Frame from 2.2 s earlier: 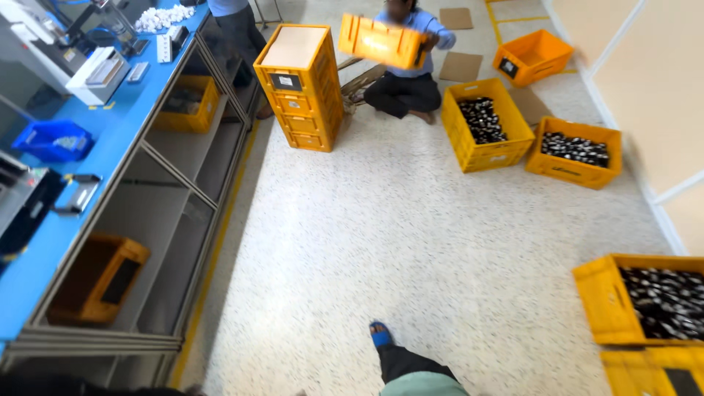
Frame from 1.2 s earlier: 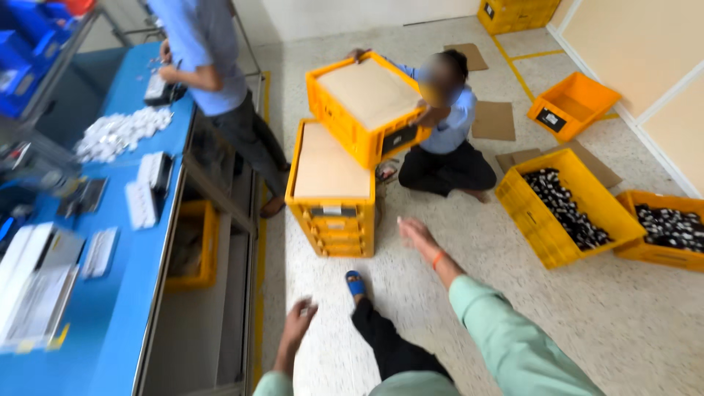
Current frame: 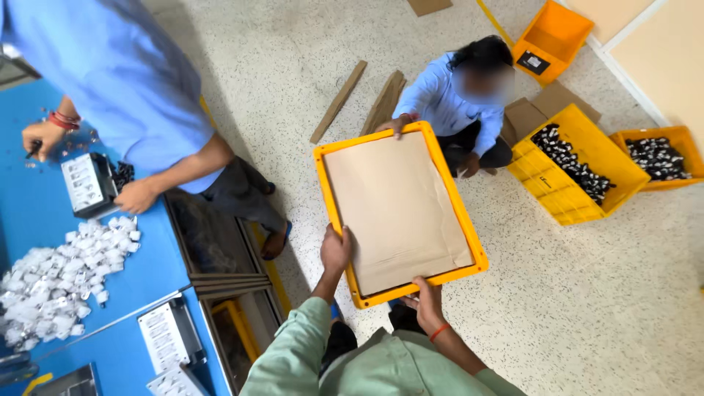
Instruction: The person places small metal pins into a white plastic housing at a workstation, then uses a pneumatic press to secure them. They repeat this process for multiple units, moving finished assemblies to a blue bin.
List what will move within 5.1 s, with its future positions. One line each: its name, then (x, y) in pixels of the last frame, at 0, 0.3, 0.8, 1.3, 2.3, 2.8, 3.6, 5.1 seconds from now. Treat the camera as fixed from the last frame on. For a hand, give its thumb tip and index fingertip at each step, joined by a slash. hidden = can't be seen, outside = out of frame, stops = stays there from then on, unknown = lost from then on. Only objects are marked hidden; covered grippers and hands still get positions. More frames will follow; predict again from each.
yellow crate with cardboard cover: (398, 212) (397, 215) (400, 221) (398, 193) (418, 205) (393, 230) stops
white five-slot plate with housings: (176, 384) (176, 384) (176, 384) (176, 384) (176, 384) (176, 384) outside outside
left hand: (345, 226)/(331, 222) (350, 227)/(336, 225) (354, 229)/(338, 225) (361, 245)/(339, 234) (302, 392)/(298, 381) outside outside outside
right hand: (415, 276)/(415, 276) (418, 278)/(416, 277) (420, 280)/(417, 279) (414, 259)/(410, 260) (434, 242)/(429, 256) (249, 351)/(245, 331) outside outside

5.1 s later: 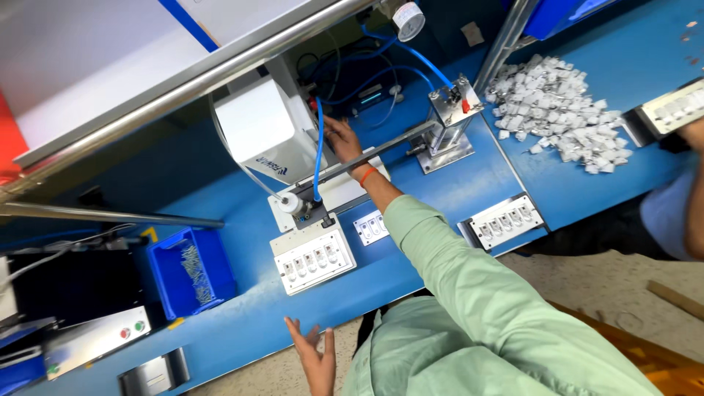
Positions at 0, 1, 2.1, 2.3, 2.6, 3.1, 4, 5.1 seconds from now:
white plate with five empty slots: (375, 227) (454, 211) (491, 240) stops
handful of small metal pins: hidden hidden hidden hidden (274, 175) (258, 208) (259, 210) (256, 226)
left hand: (328, 330)/(285, 320) (328, 333)/(297, 318) (269, 245)/(267, 235) (267, 186)/(260, 173) (288, 180)/(279, 164) (251, 195)/(259, 194) (256, 205)/(262, 197) (255, 223)/(258, 214)
right hand: (328, 135)/(322, 114) (422, 235)/(413, 222) (466, 300)/(478, 248) (446, 295)/(483, 253) (416, 297)/(472, 260) (408, 298)/(459, 256) (407, 302)/(461, 263) (417, 304)/(460, 270)

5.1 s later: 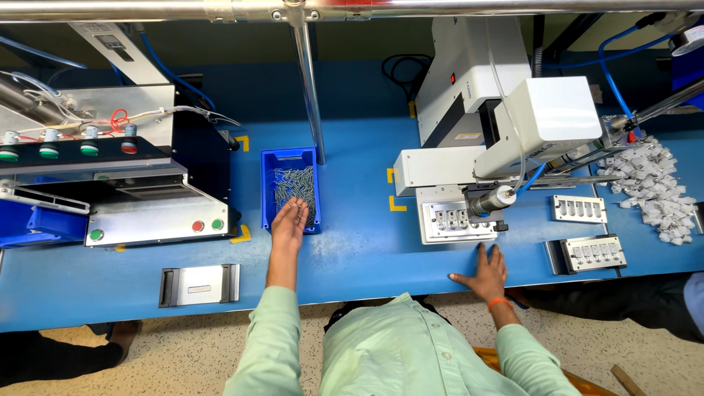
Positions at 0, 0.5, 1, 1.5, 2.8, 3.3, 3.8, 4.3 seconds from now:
handful of small metal pins: (295, 209) (403, 275) (415, 268) (377, 265) (447, 245) (426, 242) (432, 243) (433, 244)
left hand: (296, 205)/(297, 198) (404, 275)/(408, 270) (409, 269)/(411, 265) (383, 265)/(379, 259) (449, 251)/(451, 249) (432, 240)/(435, 237) (437, 241)/(440, 239) (438, 242)/(441, 240)
right hand: (449, 276)/(482, 243) (419, 269)/(415, 257) (430, 266)/(428, 258) (444, 199)/(443, 196) (463, 239)/(456, 233) (469, 211)/(468, 205) stops

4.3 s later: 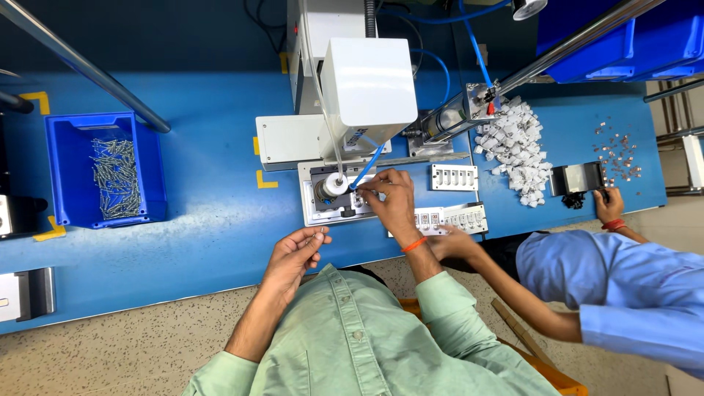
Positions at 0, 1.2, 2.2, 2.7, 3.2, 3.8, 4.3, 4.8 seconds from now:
handful of small metal pins: (317, 236) (310, 230) (317, 229) (302, 221) (307, 218) (306, 218) (309, 215) hidden
left hand: (320, 236)/(328, 231) (313, 231)/(321, 224) (324, 226)/(329, 223) (303, 221)/(310, 213) (311, 223)/(315, 212) (305, 217)/(313, 213) (310, 216)/(317, 215) (299, 205)/(312, 202)
right hand: (363, 194)/(363, 186) (342, 188)/(343, 185) (333, 228)/(330, 218) (329, 186)/(329, 182) (315, 224)/(311, 215) (322, 187)/(323, 181) (322, 211)/(317, 195) (326, 190)/(326, 183)

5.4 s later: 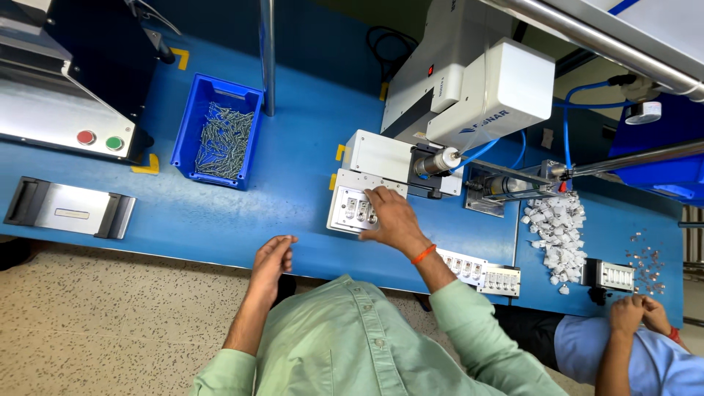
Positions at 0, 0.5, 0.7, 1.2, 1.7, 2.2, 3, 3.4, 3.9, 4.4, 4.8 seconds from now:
white five-slot plate with housings: (363, 211) (257, 171) (225, 144) (208, 156) stops
white five-slot plate with housings: (460, 267) (460, 267) (460, 267) (460, 267) (428, 214) (402, 206) (196, 326) stops
left hand: (288, 241)/(295, 244) (247, 284)/(256, 284) (246, 300)/(254, 299) (236, 335)/(239, 339) (210, 301)/(207, 314) (273, 248)/(270, 250) (267, 241)/(261, 245) (269, 252)/(269, 255) (301, 227)/(303, 227) (236, 202)/(231, 198) (210, 182)/(195, 179)
right hand: (361, 235)/(366, 194) (282, 194)/(283, 155) (248, 169)/(249, 132) (261, 257)/(262, 254) (397, 236)/(386, 215) (342, 256)/(338, 217) (347, 238)/(360, 195) (364, 85)/(369, 70) (436, 134)/(436, 125) (394, 244)/(407, 211) (362, 271)/(379, 241)

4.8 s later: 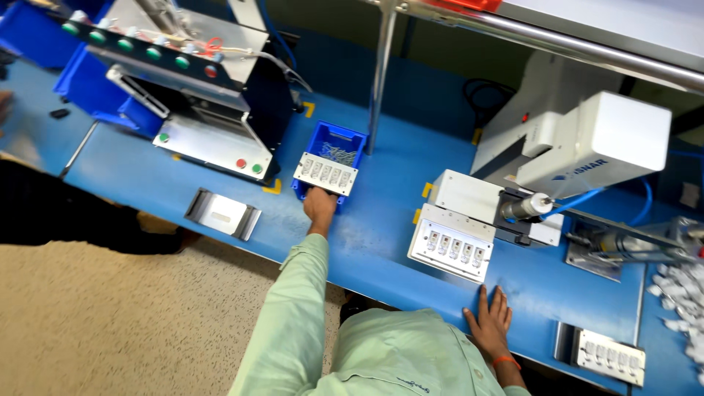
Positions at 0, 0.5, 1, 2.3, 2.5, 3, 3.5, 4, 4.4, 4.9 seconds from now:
white five-slot plate with housings: (326, 174) (326, 174) (326, 174) (377, 193) (391, 202) (241, 234) (219, 216) (257, 214) stops
handful of small white plastic pieces: hidden hidden hidden hidden hidden hidden hidden hidden (279, 97) (258, 110)
left hand: (337, 193)/(325, 189) (331, 191)/(321, 188) (314, 181)/(309, 179) (323, 247)/(312, 234) (335, 250)/(332, 231) (247, 264)/(245, 252) (184, 208)/(184, 199) (296, 122)/(296, 96) (284, 94)/(290, 95) (258, 95)/(269, 96)
right hand: (462, 305)/(484, 278) (453, 303)/(474, 279) (450, 301)/(471, 276) (410, 234)/(420, 182) (421, 226)/(429, 184) (285, 258)/(295, 223) (262, 250)/(271, 221) (302, 297)/(326, 275) (319, 305)/(338, 289) (291, 251)/(300, 232)

